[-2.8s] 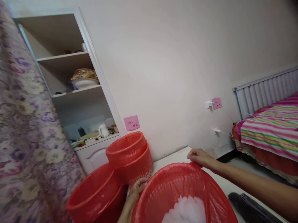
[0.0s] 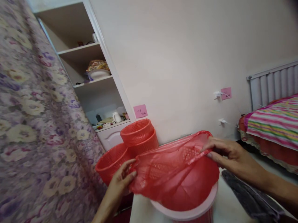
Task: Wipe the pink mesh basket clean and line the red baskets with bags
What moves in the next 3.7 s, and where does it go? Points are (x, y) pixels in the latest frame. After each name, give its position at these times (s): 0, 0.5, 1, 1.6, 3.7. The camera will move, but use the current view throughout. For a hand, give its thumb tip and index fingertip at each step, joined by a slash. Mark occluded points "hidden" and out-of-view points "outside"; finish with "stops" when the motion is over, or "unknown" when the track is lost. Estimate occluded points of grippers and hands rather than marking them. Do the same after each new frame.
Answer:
red plastic bag with white waste: (177, 173) (181, 168) (180, 164) (177, 164) (182, 168)
left hand: (139, 171)/(135, 161) (130, 178)/(127, 165) (147, 161)/(146, 154) (147, 158)/(145, 153) (180, 165)/(180, 157)
right hand: (206, 150)/(203, 155) (221, 149)/(215, 133) (191, 138)/(190, 130) (178, 122)/(179, 124) (175, 160)/(178, 162)

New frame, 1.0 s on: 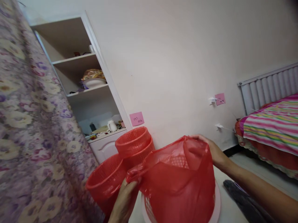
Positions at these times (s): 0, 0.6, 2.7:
left hand: (143, 177)/(143, 168) (143, 173)/(141, 168) (179, 180)/(179, 170)
right hand: (189, 150)/(187, 140) (175, 133)/(176, 135) (174, 173)/(178, 176)

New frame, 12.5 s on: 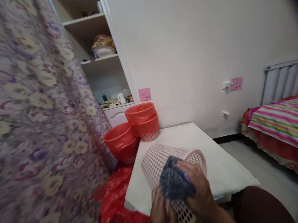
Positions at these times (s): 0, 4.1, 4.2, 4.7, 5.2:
pink mesh basket: (165, 170) (171, 170) (173, 171) (172, 173) (172, 178)
dark gray cleaning cloth: (176, 181) (203, 173) (201, 173) (198, 180) (208, 181)
left hand: (171, 203)/(172, 186) (158, 195)/(164, 179) (156, 195)/(163, 179) (163, 194)/(171, 178) (152, 194)/(155, 178)
right hand: (185, 188)/(178, 168) (204, 166)/(205, 155) (201, 168)/(199, 155) (201, 178)/(195, 161) (208, 174)/(209, 169)

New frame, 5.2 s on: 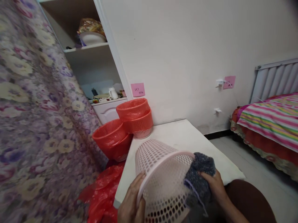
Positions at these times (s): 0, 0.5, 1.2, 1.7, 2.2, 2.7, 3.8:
pink mesh basket: (163, 178) (160, 172) (160, 177) (162, 178) (163, 176) (164, 177) (171, 165)
dark gray cleaning cloth: (199, 178) (188, 175) (192, 176) (192, 186) (194, 172) (198, 192) (170, 181)
left hand: (142, 196)/(145, 179) (142, 185)/(150, 172) (141, 187)/(147, 172) (141, 188)/(145, 172) (145, 188)/(151, 172) (145, 187)/(150, 170) (159, 191)/(156, 172)
right hand: (199, 172)/(200, 167) (190, 172)/(186, 158) (193, 167)/(190, 155) (194, 176)/(194, 174) (195, 167)/(195, 157) (200, 187)/(199, 179) (176, 195)/(168, 174)

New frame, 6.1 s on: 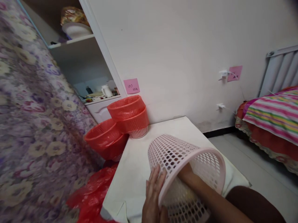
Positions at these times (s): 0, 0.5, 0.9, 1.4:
pink mesh basket: (184, 175) (164, 169) (163, 176) (165, 173)
dark gray cleaning cloth: (171, 162) (154, 195) (177, 158) (159, 192)
left hand: (162, 199)/(165, 175) (144, 191)/(147, 168) (144, 191)/(150, 164) (147, 201)/(140, 183)
right hand: (170, 160)/(168, 155) (167, 213)/(152, 193) (188, 170)/(175, 160) (174, 212)/(159, 187)

